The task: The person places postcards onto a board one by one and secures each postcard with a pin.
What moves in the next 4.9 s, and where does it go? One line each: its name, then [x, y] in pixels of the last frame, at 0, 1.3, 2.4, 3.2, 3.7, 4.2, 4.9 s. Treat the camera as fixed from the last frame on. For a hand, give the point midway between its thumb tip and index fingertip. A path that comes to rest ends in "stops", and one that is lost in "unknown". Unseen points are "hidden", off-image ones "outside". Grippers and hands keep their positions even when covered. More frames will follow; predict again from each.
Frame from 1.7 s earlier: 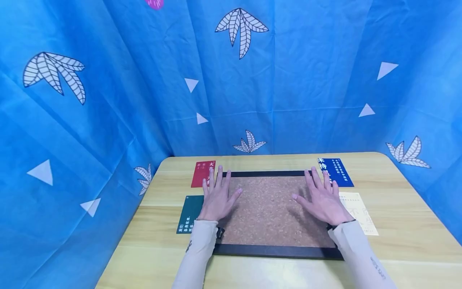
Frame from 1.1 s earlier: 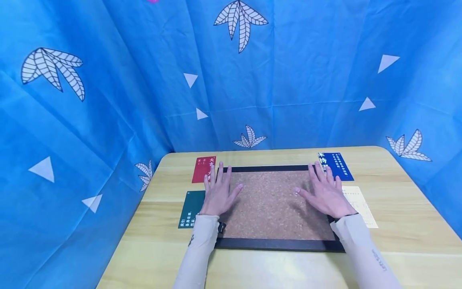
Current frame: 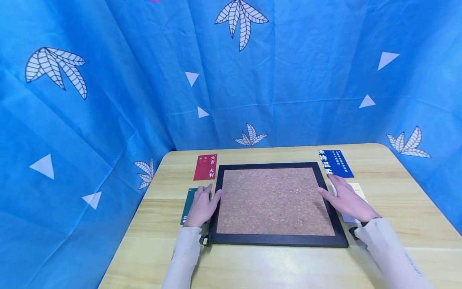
left hand: [213, 188] [190, 184] [186, 172] [189, 167] [189, 170] [194, 172] [199, 173]
right hand: [322, 182] [324, 197] stops

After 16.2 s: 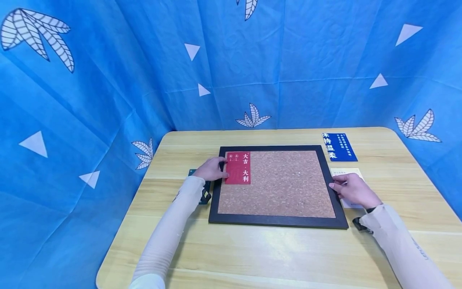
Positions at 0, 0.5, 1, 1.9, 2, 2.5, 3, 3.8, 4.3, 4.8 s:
right hand: [329, 184] [329, 183] [329, 183] [329, 183] [329, 183] [329, 183] [332, 181] [361, 182] [369, 204] [366, 218]

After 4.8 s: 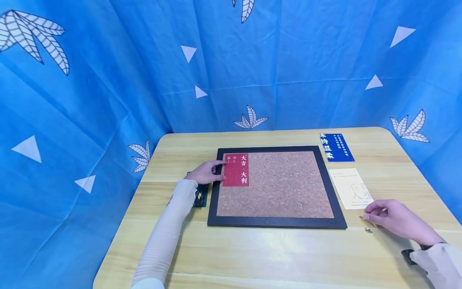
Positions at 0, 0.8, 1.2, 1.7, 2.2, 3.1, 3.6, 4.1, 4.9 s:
small metal pin: [362, 217] [360, 216] [359, 216] [363, 215] [362, 213] [360, 209] [364, 203] [351, 197] [354, 195]
right hand: [364, 216] [359, 218] [359, 218] [362, 217] [362, 216] [363, 211] [362, 203] [350, 200] [353, 197]

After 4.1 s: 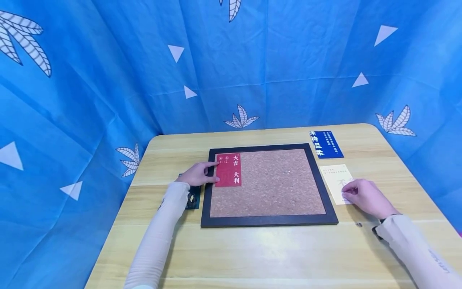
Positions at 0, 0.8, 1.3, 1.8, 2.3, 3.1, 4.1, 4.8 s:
small metal pin: [342, 193] [345, 190] [343, 185] [338, 188] [332, 181] [313, 170] [290, 162] [274, 159]
right hand: [341, 195] [343, 192] [343, 189] [339, 189] [330, 185] [311, 173] [289, 165] [272, 160]

